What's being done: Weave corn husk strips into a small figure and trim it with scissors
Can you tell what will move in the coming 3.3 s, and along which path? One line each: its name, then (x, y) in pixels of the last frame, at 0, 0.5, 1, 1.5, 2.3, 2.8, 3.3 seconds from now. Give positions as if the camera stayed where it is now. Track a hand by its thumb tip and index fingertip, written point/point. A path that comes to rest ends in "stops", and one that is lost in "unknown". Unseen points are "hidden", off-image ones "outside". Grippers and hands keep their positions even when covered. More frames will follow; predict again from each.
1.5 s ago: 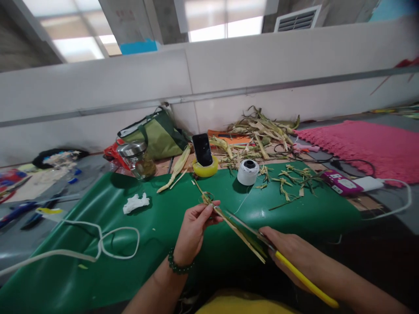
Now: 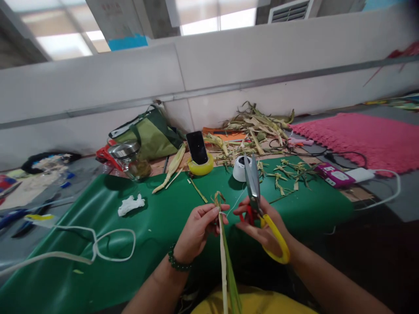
yellow-handled scissors: (257, 209) (255, 210) (235, 204) (239, 198) (255, 229) (256, 230) hidden
woven corn husk figure: (221, 222) (226, 224) (216, 222) (217, 219) (213, 211) (217, 216) (192, 184)
left hand: (222, 206)/(230, 207) (229, 211)/(232, 217) (224, 206)/(223, 208) (225, 210)/(224, 202) (219, 205)/(215, 187) (227, 214)/(223, 194) (189, 173)/(185, 168)
right hand: (237, 221)/(244, 206) (234, 213)/(238, 207) (231, 207)/(227, 199) (227, 207)/(228, 191) (244, 260)/(247, 223) (245, 257)/(247, 227) unknown

